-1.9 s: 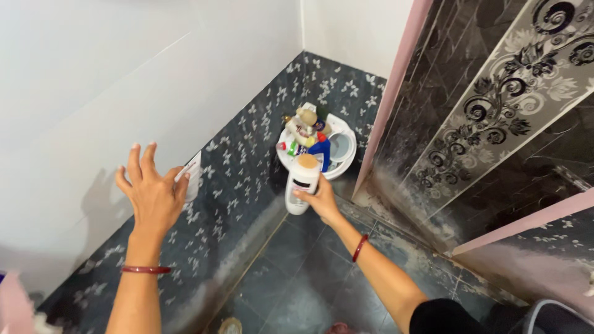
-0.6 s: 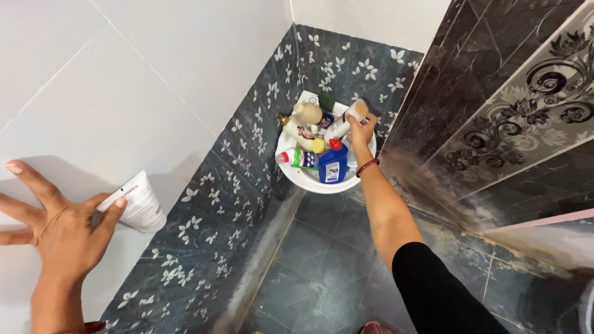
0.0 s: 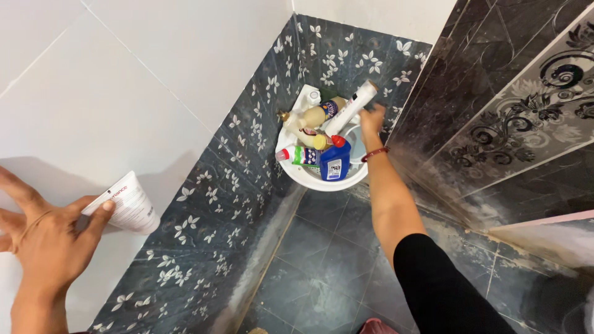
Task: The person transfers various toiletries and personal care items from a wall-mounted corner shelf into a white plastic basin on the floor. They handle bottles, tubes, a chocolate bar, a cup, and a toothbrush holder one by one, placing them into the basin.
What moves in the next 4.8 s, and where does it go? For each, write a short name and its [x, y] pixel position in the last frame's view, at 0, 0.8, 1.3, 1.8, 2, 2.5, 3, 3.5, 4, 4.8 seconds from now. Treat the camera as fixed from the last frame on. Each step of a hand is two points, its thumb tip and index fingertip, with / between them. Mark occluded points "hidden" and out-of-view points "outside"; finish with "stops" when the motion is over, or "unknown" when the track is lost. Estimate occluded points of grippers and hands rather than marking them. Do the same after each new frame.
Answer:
white squeeze tube: [129, 204] [218, 213] [315, 142] [359, 105] [359, 112] [358, 124] stops
left hand: [108, 212]/[96, 208] [199, 214]/[193, 204] [131, 193]/[24, 157] [110, 210]/outside [111, 210]/outside [106, 220]/outside outside outside outside outside
right hand: [357, 109]/[370, 99] [248, 225]/[246, 186] [307, 163]/[313, 145] [346, 113]/[354, 105] [356, 110]/[358, 105] [358, 159]/[354, 154] [292, 281]/[286, 275] outside outside outside

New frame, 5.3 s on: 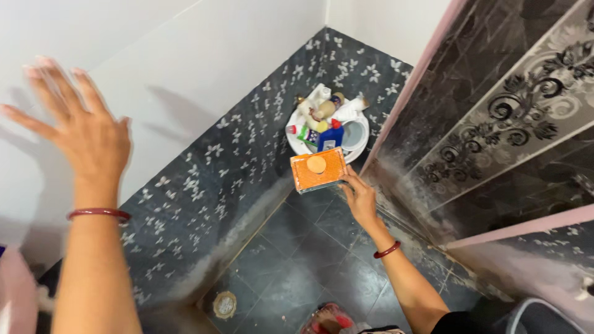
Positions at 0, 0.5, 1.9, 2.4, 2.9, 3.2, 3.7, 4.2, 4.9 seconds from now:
orange soap dish with soap: [318, 170] [340, 148] [313, 97] stops
right hand: [341, 186]/[342, 176] [354, 160]/[357, 153] [327, 104]/[332, 96] [297, 169]/[298, 158] [255, 202]/[250, 189] [187, 240]/[176, 226] outside outside outside

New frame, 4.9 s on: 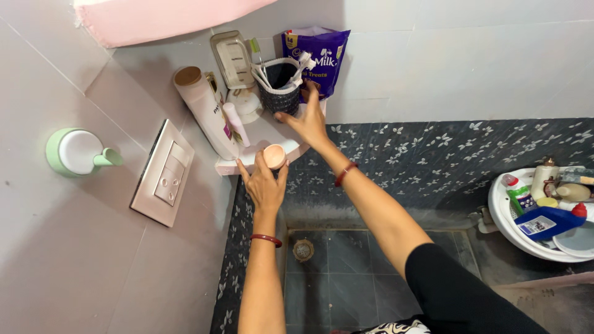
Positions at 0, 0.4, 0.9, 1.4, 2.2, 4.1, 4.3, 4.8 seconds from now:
small peach cup: [273, 157] [275, 158] [277, 160] [422, 150] [562, 34] hidden [551, 59] [567, 65]
dark toothbrush holder with toothbrushes: [280, 88] [286, 89] [398, 124] [543, 217] outside outside outside outside
left hand: [286, 162]/[260, 149] [288, 164]/[262, 150] [297, 166]/[271, 151] [451, 165]/[439, 134] [590, 53]/outside unknown
right hand: [276, 116]/[309, 81] [276, 109]/[320, 71] [387, 144]/[446, 121] [524, 224]/outside [580, 276]/outside outside outside [585, 71]/outside

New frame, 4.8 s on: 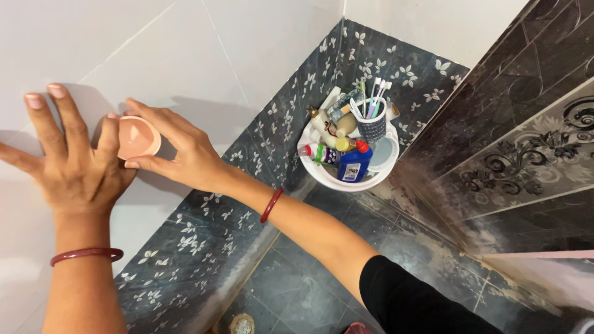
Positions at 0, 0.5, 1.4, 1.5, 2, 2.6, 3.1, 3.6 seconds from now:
small peach cup: [135, 138] [305, 169] [323, 146] stops
left hand: [123, 140]/[106, 117] [137, 151]/[79, 114] [132, 154]/[73, 115] [131, 153]/[67, 112] [145, 181]/[64, 130] outside outside outside
right hand: [130, 167]/[135, 100] [298, 166]/[304, 163] [320, 154]/[325, 149] [316, 163]/[321, 155] [297, 227]/[296, 210] outside/[113, 313] outside outside

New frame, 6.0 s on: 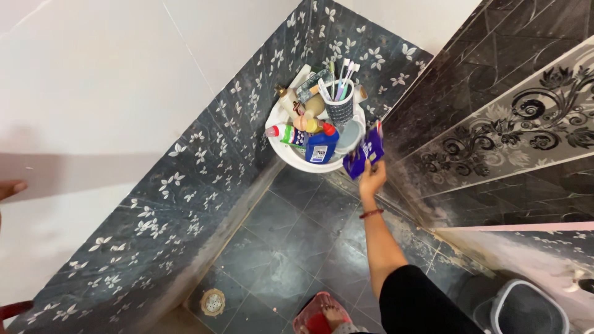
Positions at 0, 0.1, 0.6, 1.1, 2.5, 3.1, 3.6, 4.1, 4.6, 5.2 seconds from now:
purple Dairy Milk pouch: [365, 152] [365, 142] [339, 177] [303, 134] [380, 121] [361, 155] [330, 198] [317, 194] [298, 164] [316, 166]
white plastic mug: [349, 135] [349, 135] [349, 135] [349, 135] [349, 135] [349, 135] [349, 135] [349, 135] [349, 135] [394, 155]
right hand: [367, 158]/[373, 166] [367, 148]/[373, 156] [342, 182]/[346, 188] [310, 147]/[315, 147] [384, 132]/[389, 141] [364, 164]/[368, 171] [338, 207]/[341, 208] [323, 214]/[327, 214] [367, 151]/[377, 142] [413, 154]/[416, 148]

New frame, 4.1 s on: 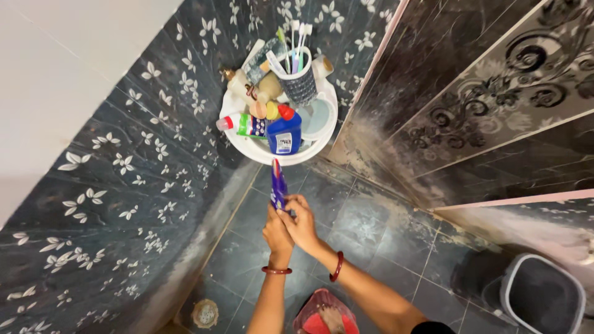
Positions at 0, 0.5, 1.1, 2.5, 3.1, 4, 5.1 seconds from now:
purple Dairy Milk pouch: [278, 186] [256, 155] [278, 154] [273, 171] [306, 87] [309, 81] [309, 81]
white plastic mug: [316, 117] [316, 117] [354, 128] [347, 182] [355, 194] [363, 105] outside
left hand: [289, 210]/[272, 200] [268, 176]/[255, 172] [291, 173]/[277, 170] [283, 195]/[269, 187] [321, 109]/[310, 106] [281, 201]/[277, 197] outside
right hand: [278, 211]/[283, 210] [332, 130]/[342, 118] [378, 127]/[381, 119] [357, 196]/[362, 197] [365, 209]/[369, 211] [368, 125]/[372, 126] outside

